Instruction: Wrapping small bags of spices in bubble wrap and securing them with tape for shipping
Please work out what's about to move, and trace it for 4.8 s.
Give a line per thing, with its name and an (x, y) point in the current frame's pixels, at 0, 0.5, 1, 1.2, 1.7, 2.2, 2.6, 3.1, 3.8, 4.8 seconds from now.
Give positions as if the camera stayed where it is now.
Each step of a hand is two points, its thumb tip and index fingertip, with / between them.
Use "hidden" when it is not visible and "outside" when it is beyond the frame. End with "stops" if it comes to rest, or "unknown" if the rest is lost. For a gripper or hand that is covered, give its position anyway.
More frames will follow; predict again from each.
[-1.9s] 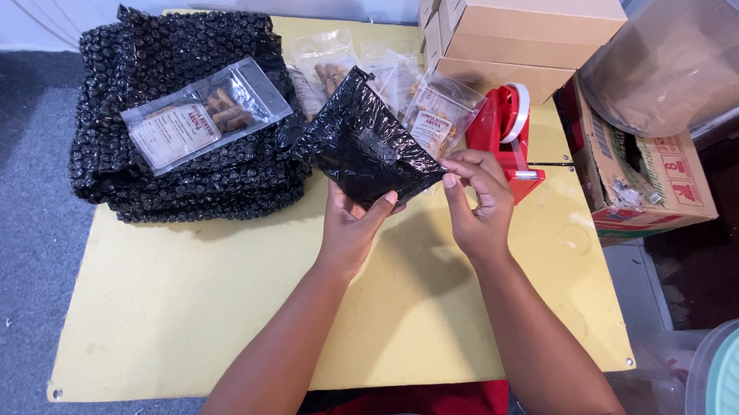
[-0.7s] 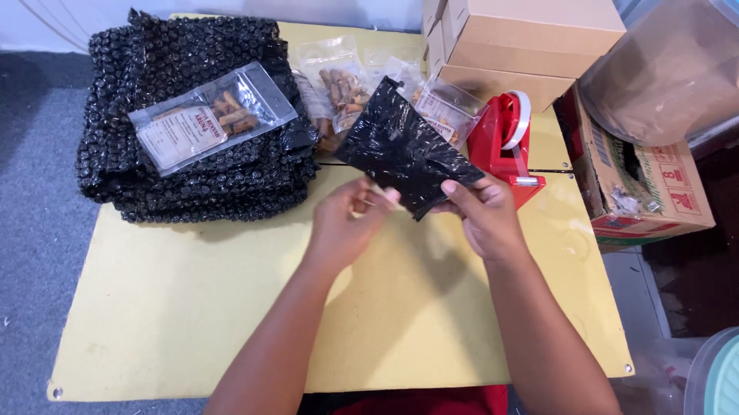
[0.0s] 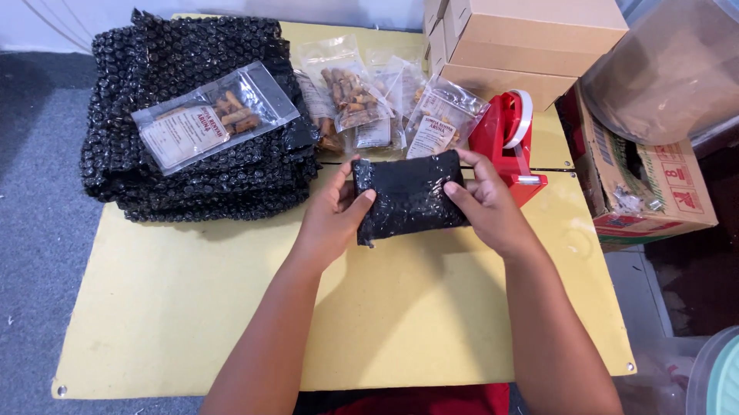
small black bubble-wrapped parcel: (410, 196) (418, 214) (418, 215) (419, 216) (421, 219) (420, 215) (458, 220) (500, 232) (532, 240) (532, 240)
left hand: (374, 192)/(361, 157) (376, 208)/(369, 182) (412, 234)/(393, 179) (416, 252)/(400, 188) (400, 253)/(403, 191) (399, 255)/(380, 188) (419, 247)/(412, 211) (413, 238)/(414, 211) (288, 186)/(295, 163) (278, 176)/(269, 147)
right hand: (449, 185)/(452, 151) (461, 197)/(460, 179) (465, 175)/(464, 170) (482, 188)/(538, 129) (495, 181)/(551, 128) (407, 244)/(397, 213) (433, 252)/(425, 221) (451, 249)/(448, 225) (470, 228)/(471, 230) (409, 237)/(408, 212)

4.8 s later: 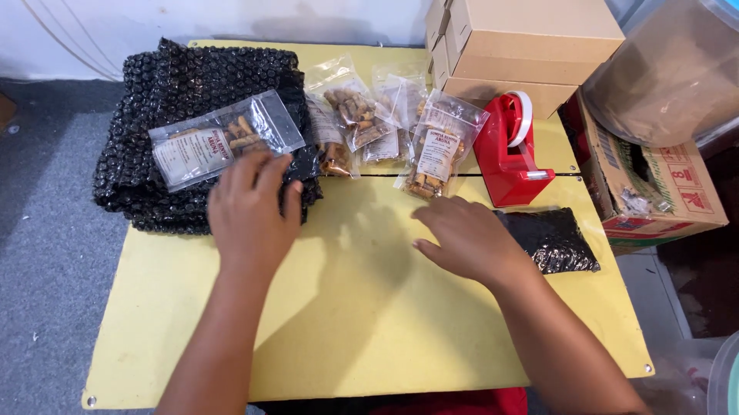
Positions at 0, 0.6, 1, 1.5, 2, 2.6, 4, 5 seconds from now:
clear labeled spice bag: (226, 139) (227, 134) (221, 138) (170, 103) (39, 95) (250, 144) (253, 127) (253, 127)
black bubble wrap sheet: hidden (227, 96) (227, 96) (239, 114) (259, 93) (435, 92) (392, 223) (400, 240)
left hand: (295, 189)/(286, 162) (265, 159)/(232, 115) (272, 161)/(240, 118) (162, 107)/(161, 88) (3, 137)/outside (300, 160)/(288, 132) (310, 216)/(248, 142) (370, 205)/(368, 169)
right hand: (421, 244)/(419, 220) (299, 141)/(288, 127) (297, 118)/(285, 95) (261, 164)/(253, 127) (332, 88)/(318, 85) (518, 103)/(512, 103) (414, 194)/(405, 161) (395, 205)/(385, 164)

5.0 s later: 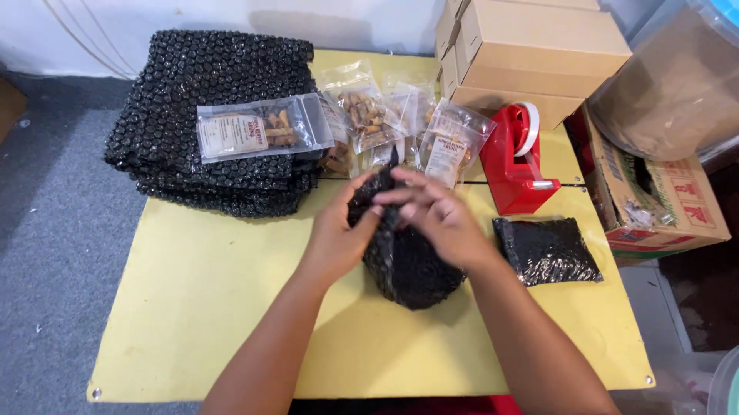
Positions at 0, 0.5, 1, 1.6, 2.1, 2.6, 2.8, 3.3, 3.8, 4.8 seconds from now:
black bubble wrap sheet: (406, 242) (383, 223) (377, 248) (393, 244) (394, 252) (397, 247) (402, 252) stops
clear labeled spice bag: (450, 148) (450, 148) (450, 148) (450, 148) (450, 148) (513, 113) (508, 113) (408, 177) (408, 209) (407, 211)
left hand: (377, 208)/(376, 172) (304, 201)/(307, 172) (338, 182)/(362, 161) (429, 278)/(412, 222) (428, 289)/(419, 232) (429, 283)/(425, 231) (433, 216)/(416, 189) (395, 172)/(393, 154) (402, 177)/(405, 169) (394, 183)/(402, 169)
right hand: (402, 209)/(393, 168) (434, 224)/(450, 215) (406, 218)/(410, 164) (439, 236)/(442, 232) (445, 187)/(468, 196) (502, 145)/(530, 145) (492, 147)/(522, 149) (435, 172)/(438, 162) (434, 174)/(437, 182) (426, 180)/(428, 167)

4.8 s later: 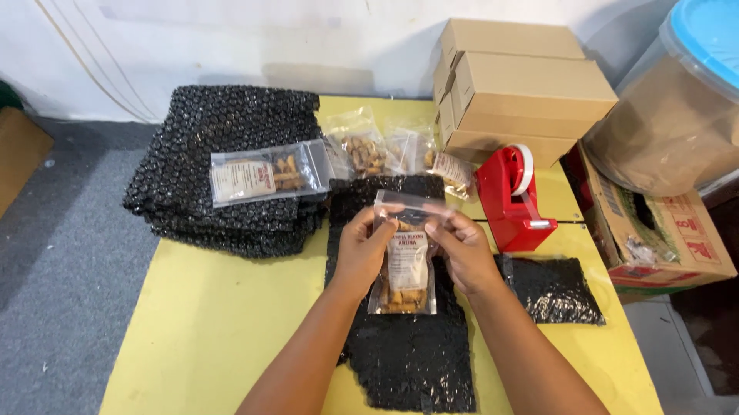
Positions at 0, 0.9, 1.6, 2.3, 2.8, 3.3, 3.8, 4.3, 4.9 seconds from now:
black bubble wrap sheet: (402, 297) (402, 297) (402, 297) (402, 297) (402, 297) (402, 297) (402, 297) (412, 301) (413, 222)
clear labeled spice bag: (406, 254) (407, 263) (420, 264) (413, 257) (407, 254) (406, 258) (420, 272) (479, 197) (512, 186)
left hand: (394, 226)/(402, 213) (394, 219)/(402, 210) (403, 214)/(424, 220) (401, 224)/(409, 206) (396, 218)/(408, 207) (417, 230)/(412, 224) (425, 251)/(410, 232) (399, 255)/(396, 226) (397, 188)/(392, 164)
right hand: (425, 222)/(427, 210) (433, 222)/(432, 214) (437, 221)/(438, 222) (460, 223)/(441, 204) (436, 227)/(430, 219) (440, 230)/(433, 218) (432, 250)/(420, 244) (513, 195)/(511, 185) (554, 189)/(552, 183)

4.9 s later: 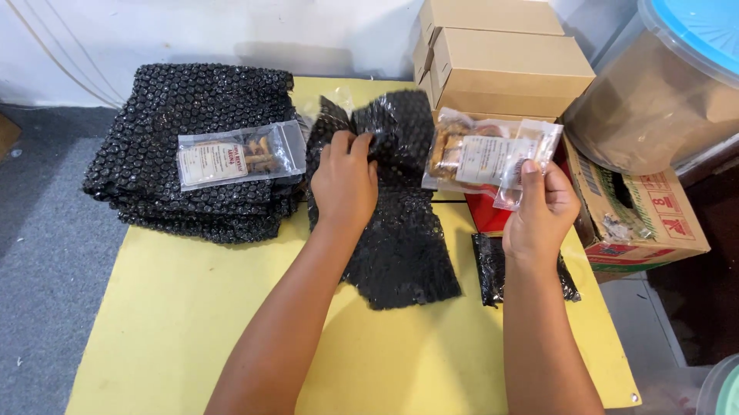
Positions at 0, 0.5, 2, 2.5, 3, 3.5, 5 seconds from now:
black bubble wrap sheet: (387, 198) (385, 202) (382, 204) (379, 204) (373, 193) (375, 193) (368, 198)
clear labeled spice bag: (485, 158) (430, 192) (380, 228) (380, 226) (379, 222) (382, 222) (456, 248)
left hand: (371, 164)/(365, 139) (378, 253)/(374, 230) (358, 240)/(353, 220) (387, 293)/(382, 283) (385, 245)/(383, 236) (376, 237)/(372, 218) (368, 229)/(378, 209)
right hand: (529, 162)/(527, 156) (456, 181)/(454, 174) (412, 226)/(421, 201) (409, 231)/(407, 227) (399, 288)/(403, 232) (408, 259)/(416, 248) (398, 258)/(395, 221)

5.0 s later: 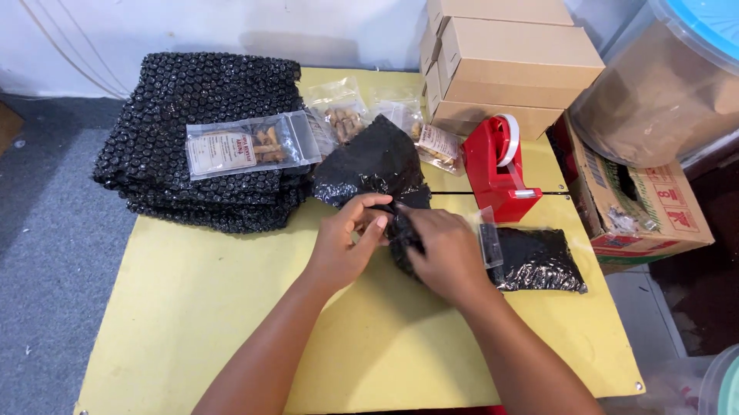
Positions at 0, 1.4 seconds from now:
black bubble wrap sheet: (381, 190) (411, 208)
clear labeled spice bag: (468, 240) (445, 258)
left hand: (381, 220)/(390, 201) (375, 212)/(374, 164)
right hand: (409, 250)/(406, 214) (477, 195)/(500, 145)

